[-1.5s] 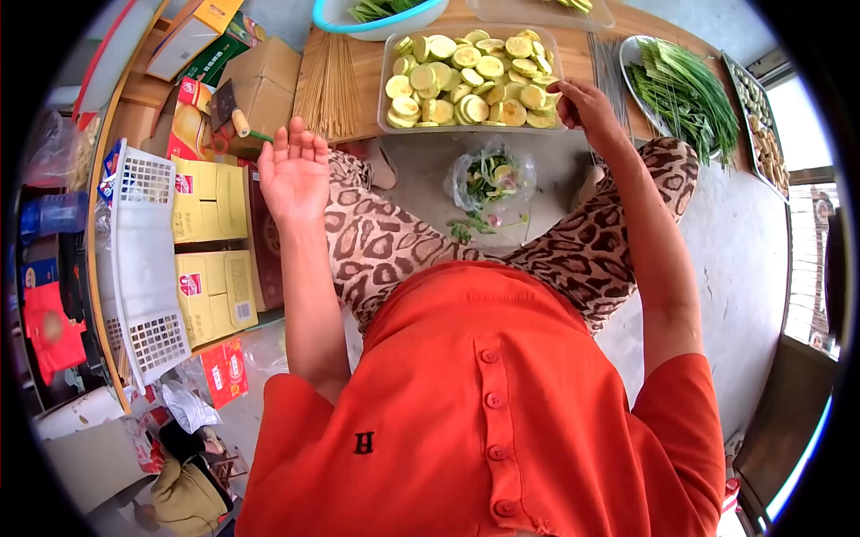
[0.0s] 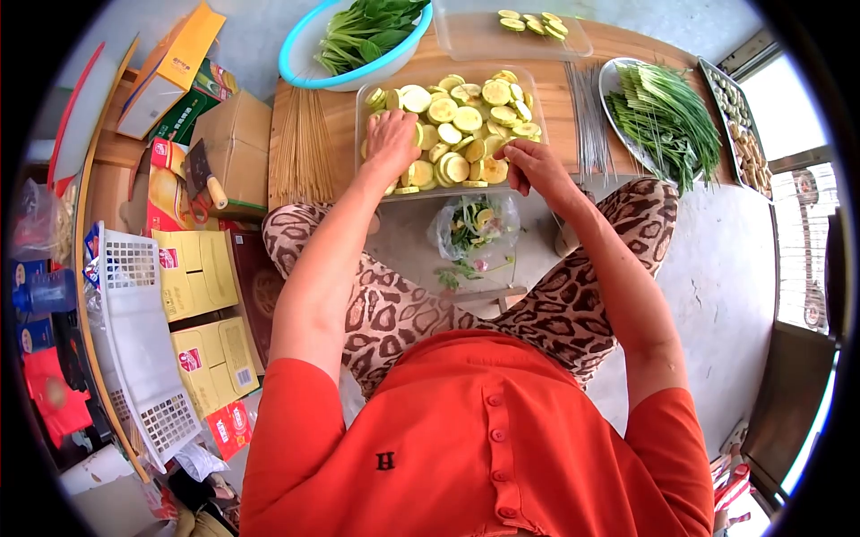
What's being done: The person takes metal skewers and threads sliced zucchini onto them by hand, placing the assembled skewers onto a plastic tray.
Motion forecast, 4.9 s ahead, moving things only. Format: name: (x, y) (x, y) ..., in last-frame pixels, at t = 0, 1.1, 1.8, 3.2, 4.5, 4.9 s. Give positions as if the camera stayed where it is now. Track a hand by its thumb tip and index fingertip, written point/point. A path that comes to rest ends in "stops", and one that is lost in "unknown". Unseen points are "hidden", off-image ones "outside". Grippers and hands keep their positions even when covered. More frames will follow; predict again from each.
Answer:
thin metal skewer: (512, 156) (440, 195) (440, 195) (424, 190) (499, 150) (531, 159)
large zucchini slice: hidden (371, 117) (372, 119) (370, 120) (484, 100) (521, 106)
left hand: (413, 147)/(416, 117) (351, 110)/(390, 102) (353, 112)/(390, 103) (345, 112)/(387, 100) (368, 104)/(400, 103) (407, 112)/(410, 111)
right hand: (509, 147)/(499, 162) (448, 199)/(429, 202) (450, 196)/(432, 203) (430, 195)/(413, 205) (495, 131)/(476, 134) (527, 137)/(507, 136)

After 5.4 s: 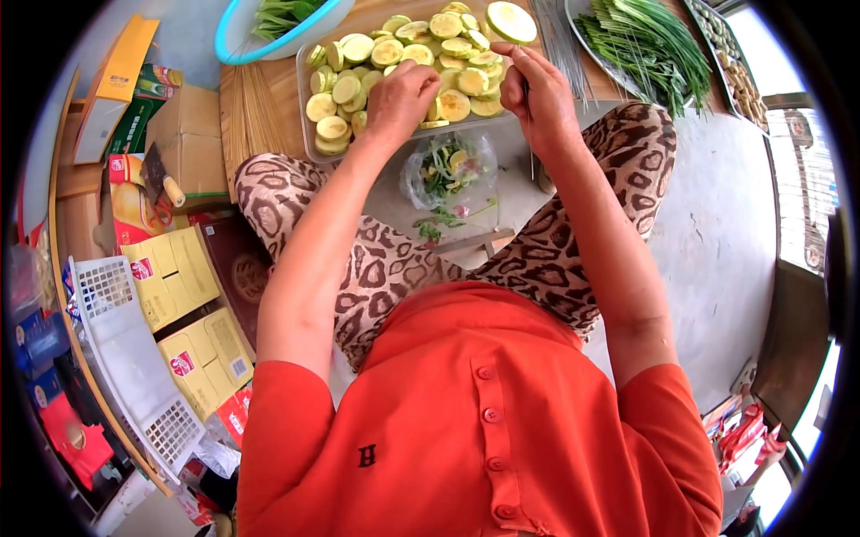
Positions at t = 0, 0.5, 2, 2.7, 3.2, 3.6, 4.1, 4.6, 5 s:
thin metal skewer: (525, 91) (545, 95) (521, 101) (426, 113) (423, 117) (407, 137) (404, 140) stops
large zucchini slice: (511, 21) (536, 23) (500, 34) (394, 75) (391, 81) (374, 103) stops
round zucchini slice: hidden hidden (354, 48) (308, 53) (319, 60) (306, 65) (314, 63) (320, 62) (322, 61)
left hand: (439, 84)/(432, 79) (460, 96)/(458, 63) (339, 63)/(337, 35) (283, 47)/(325, 36) (298, 55)/(330, 45) (279, 60)/(318, 48) (291, 62)/(322, 45) (296, 60)/(328, 42) (298, 60)/(330, 42)
right hand: (519, 53)/(493, 52) (541, 54)/(515, 50) (510, 64)/(487, 63) (424, 102)/(407, 114) (421, 108)/(402, 121) (409, 129)/(393, 141) unknown

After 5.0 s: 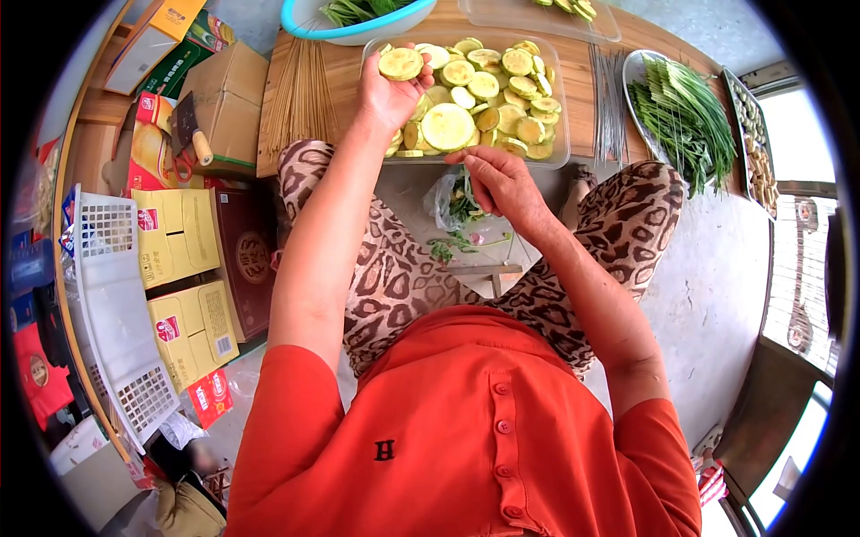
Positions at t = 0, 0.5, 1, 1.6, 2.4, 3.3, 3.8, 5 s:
thin metal skewer: (469, 167) (469, 166) (476, 161) (474, 146) (470, 138) (465, 148) (469, 141) (466, 135)
large zucchini slice: (449, 127) (450, 128) (458, 121) (452, 104) (454, 108) (447, 122) (453, 111) (452, 103)
round zucchini slice: (400, 63) (404, 66) (425, 70) (432, 70) (434, 66) (390, 56) (422, 61) (435, 64)
left hand: (377, 53)/(414, 47) (383, 55)/(416, 49) (404, 56)/(440, 53) (414, 54)/(449, 53) (407, 51)/(450, 49) (356, 46)/(398, 32) (392, 47)/(433, 43) (397, 50)/(448, 50)

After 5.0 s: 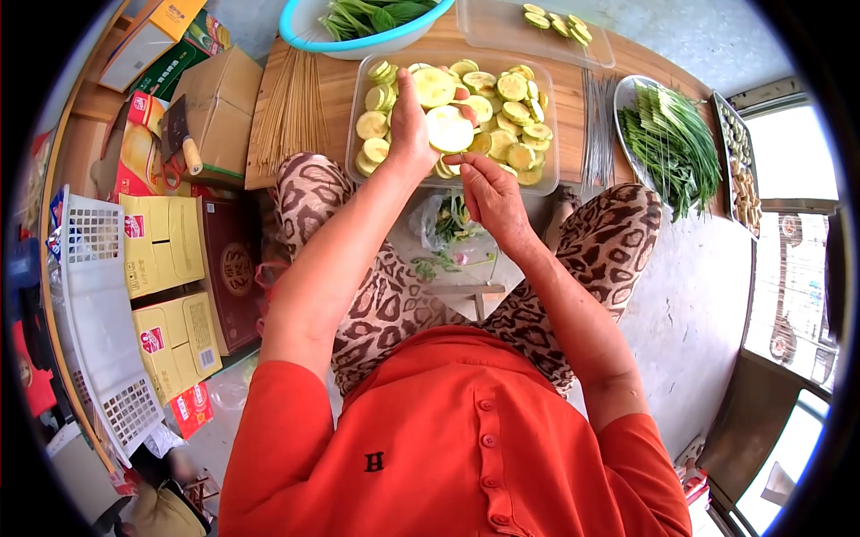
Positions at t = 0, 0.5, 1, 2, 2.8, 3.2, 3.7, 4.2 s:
thin metal skewer: (461, 164) (458, 161) (457, 159) (543, 80) hidden hidden hidden hidden
large zucchini slice: (447, 129) (446, 126) (442, 124) (510, 31) (548, 17) stops
round zucchini slice: (433, 87) (429, 84) (425, 82) (490, 8) (541, 7) stops
left hand: (398, 72)/(447, 74) (392, 70)/(444, 71) (390, 69)/(440, 69) (353, 72)/(390, 72) (359, 64)/(404, 70) (379, 72)/(422, 83) (386, 68)/(427, 81) (398, 74)/(431, 86)
right hand: (465, 165)/(446, 162) (464, 168)/(445, 156) (464, 171)/(446, 156) (567, 114)/(547, 114) (563, 49)/(559, 51) (583, 75)/(576, 71) (570, 64)/(563, 63) (589, 155)/(597, 166)

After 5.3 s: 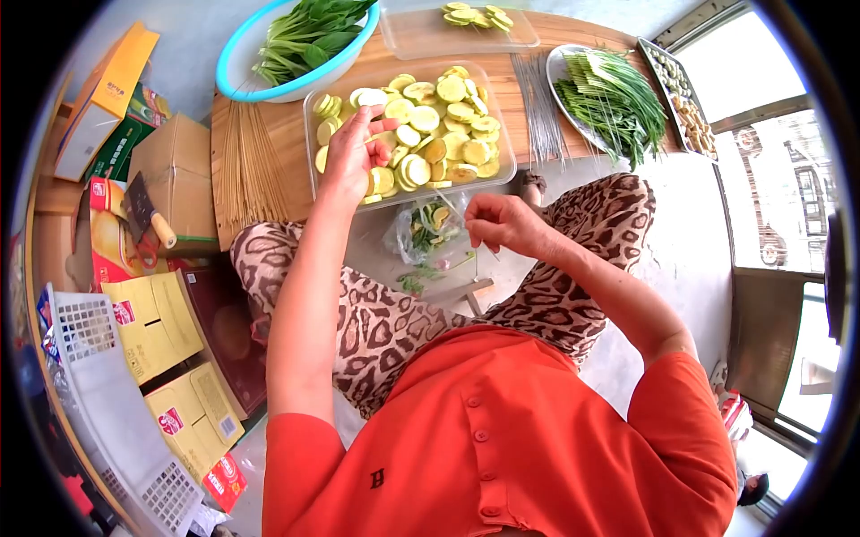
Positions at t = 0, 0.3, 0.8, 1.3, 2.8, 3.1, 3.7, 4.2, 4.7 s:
thin metal skewer: (470, 223) (447, 213) (473, 200) (465, 204) hidden (442, 210) (437, 209) (432, 209) (423, 213)
left hand: (368, 108)/(385, 111) (423, 145)/(439, 157) (377, 185)/(371, 163) (377, 185)/(367, 164) (355, 121)/(380, 104) (352, 119)/(378, 102) (347, 116)/(368, 101) stops
right hand: (470, 227)/(473, 229) (452, 229)/(451, 233) (472, 203)/(466, 209) (468, 211)/(462, 217) unknown

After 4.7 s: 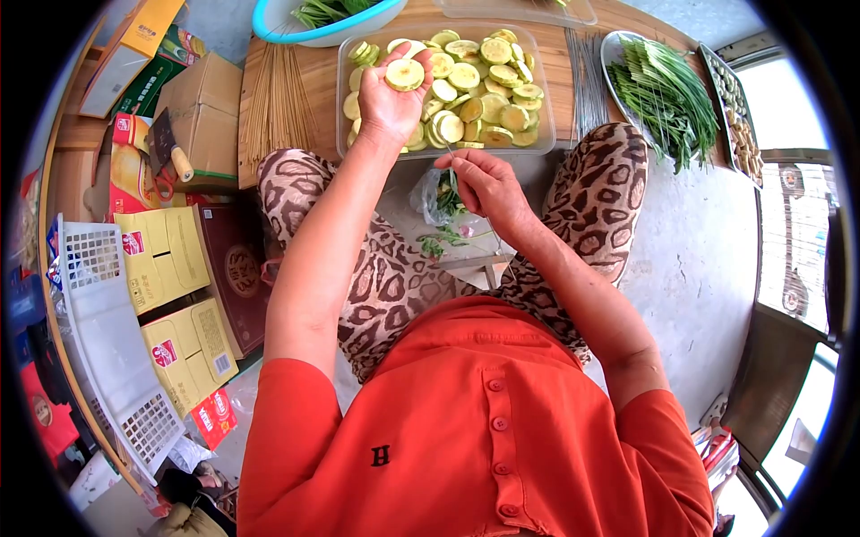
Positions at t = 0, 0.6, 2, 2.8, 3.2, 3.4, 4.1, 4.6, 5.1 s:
thin metal skewer: (454, 169) (445, 160) (438, 158) (437, 159) (443, 153) (449, 149) (494, 142) (494, 149) (503, 152)
small zucchini slice: (404, 74) (406, 74) (402, 79) (403, 79) (414, 82) (427, 88) (478, 90) (480, 97) (491, 98)
left hand: (388, 64)/(411, 46) (389, 63)/(410, 47) (373, 63)/(414, 50) (378, 67)/(418, 55) (390, 66)/(430, 57) (409, 70)/(448, 67) (353, 56)/(382, 46) (392, 73)/(391, 52) (416, 90)/(413, 84)
right hand: (457, 160)/(439, 169) (446, 151)/(430, 159) (441, 149)/(428, 158) (440, 150)/(427, 159) (444, 142)/(430, 151) (450, 135)/(435, 143) (490, 121)/(473, 125) (491, 126)/(474, 130) (501, 128)/(484, 132)

